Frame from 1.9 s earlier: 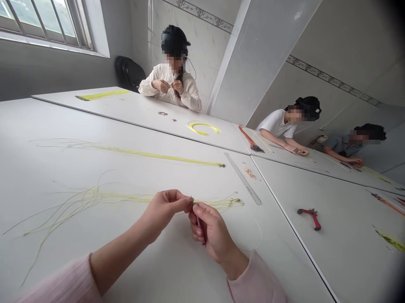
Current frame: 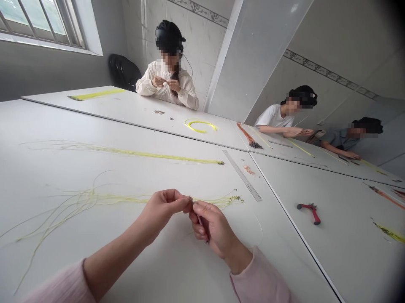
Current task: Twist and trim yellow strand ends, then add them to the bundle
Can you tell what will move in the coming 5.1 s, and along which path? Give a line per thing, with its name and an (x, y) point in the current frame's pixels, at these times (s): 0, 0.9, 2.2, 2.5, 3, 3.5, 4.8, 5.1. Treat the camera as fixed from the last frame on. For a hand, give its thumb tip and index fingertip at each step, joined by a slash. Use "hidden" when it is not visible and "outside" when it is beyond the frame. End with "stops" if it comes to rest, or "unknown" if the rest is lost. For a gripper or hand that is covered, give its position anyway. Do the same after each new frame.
small red-handled thread snips: (200, 221) (200, 222) (200, 222) (200, 222) (201, 216) (205, 200) (254, 181) (224, 193)
thin yellow strand: (191, 200) (191, 202) (190, 203) (190, 203) (192, 200) (196, 201) (244, 187) (215, 199)
left hand: (192, 198)/(185, 211) (192, 199)/(184, 210) (191, 201)/(186, 210) (191, 200)/(186, 212) (192, 199)/(189, 208) (195, 198)/(201, 203) (159, 186)/(157, 174) (208, 199)/(207, 194)
right hand: (195, 205)/(190, 214) (194, 207)/(189, 215) (194, 207)/(189, 216) (194, 206)/(189, 216) (198, 203)/(192, 212) (196, 200)/(198, 207) (245, 186)/(248, 188) (215, 197)/(219, 204)

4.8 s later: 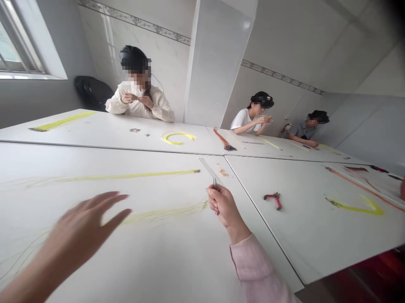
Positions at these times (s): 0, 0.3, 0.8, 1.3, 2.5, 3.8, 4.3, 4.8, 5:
small red-handled thread snips: (215, 186) (189, 201) (182, 213) (186, 210) (187, 207) (175, 231) stops
thin yellow strand: (207, 193) (181, 208) (172, 216) (174, 210) (173, 215) (167, 216) stops
left hand: (128, 208)/(128, 196) (173, 210)/(174, 206) (171, 214)/(172, 220) (169, 207)/(173, 212) (170, 213)/(168, 223) (166, 219)/(162, 224) (164, 221)/(163, 224) stops
right hand: (208, 191)/(211, 193) (181, 207)/(185, 212) (173, 219)/(179, 223) (175, 215)/(181, 217) (178, 208)/(181, 215) (171, 215)/(165, 230) stops

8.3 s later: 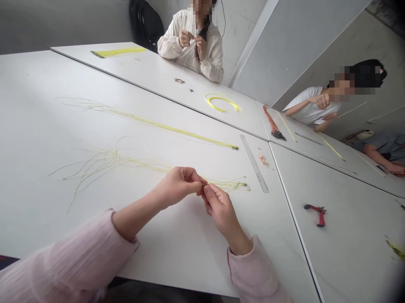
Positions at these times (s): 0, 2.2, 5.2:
small red-handled thread snips: (208, 199) (223, 186) (249, 168)
left hand: (201, 186)/(199, 190) (212, 179)/(209, 185) (155, 143)/(154, 134)
right hand: (207, 185)/(201, 198) (211, 186)/(215, 192) (245, 170)/(244, 167)

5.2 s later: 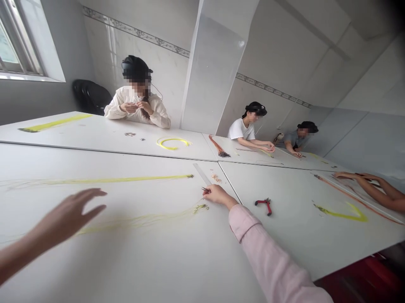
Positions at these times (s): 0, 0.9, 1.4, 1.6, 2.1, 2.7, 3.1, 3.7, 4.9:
small red-handled thread snips: (206, 190) (240, 176) (225, 165) (214, 158) (172, 206) (171, 207) (170, 208) stops
thin yellow strand: hidden (237, 177) (220, 170) (207, 164) (161, 212) (157, 212) (159, 220) (158, 213) (157, 214)
left hand: (103, 202)/(103, 193) (140, 237)/(140, 212) (141, 235)/(140, 211) (145, 214)/(145, 198) (159, 212)/(163, 213) (155, 209)/(154, 220) (159, 217)/(153, 228) (155, 213)/(156, 220) (158, 213)/(156, 224)
right hand: (203, 193)/(203, 191) (237, 178)/(239, 176) unknown

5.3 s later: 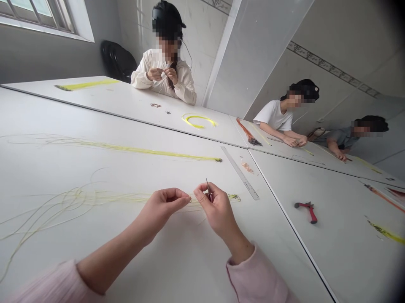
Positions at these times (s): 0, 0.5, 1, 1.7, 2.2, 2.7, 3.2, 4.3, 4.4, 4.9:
small red-handled thread snips: (209, 192) (202, 196) (199, 197) (204, 194) (192, 194) (194, 218) stops
right hand: (196, 192)/(198, 198) (189, 199)/(193, 205) (189, 202)/(195, 206) (189, 196)/(194, 202) (191, 195)/(190, 198) (190, 199)/(186, 210) (189, 201)/(188, 212) stops

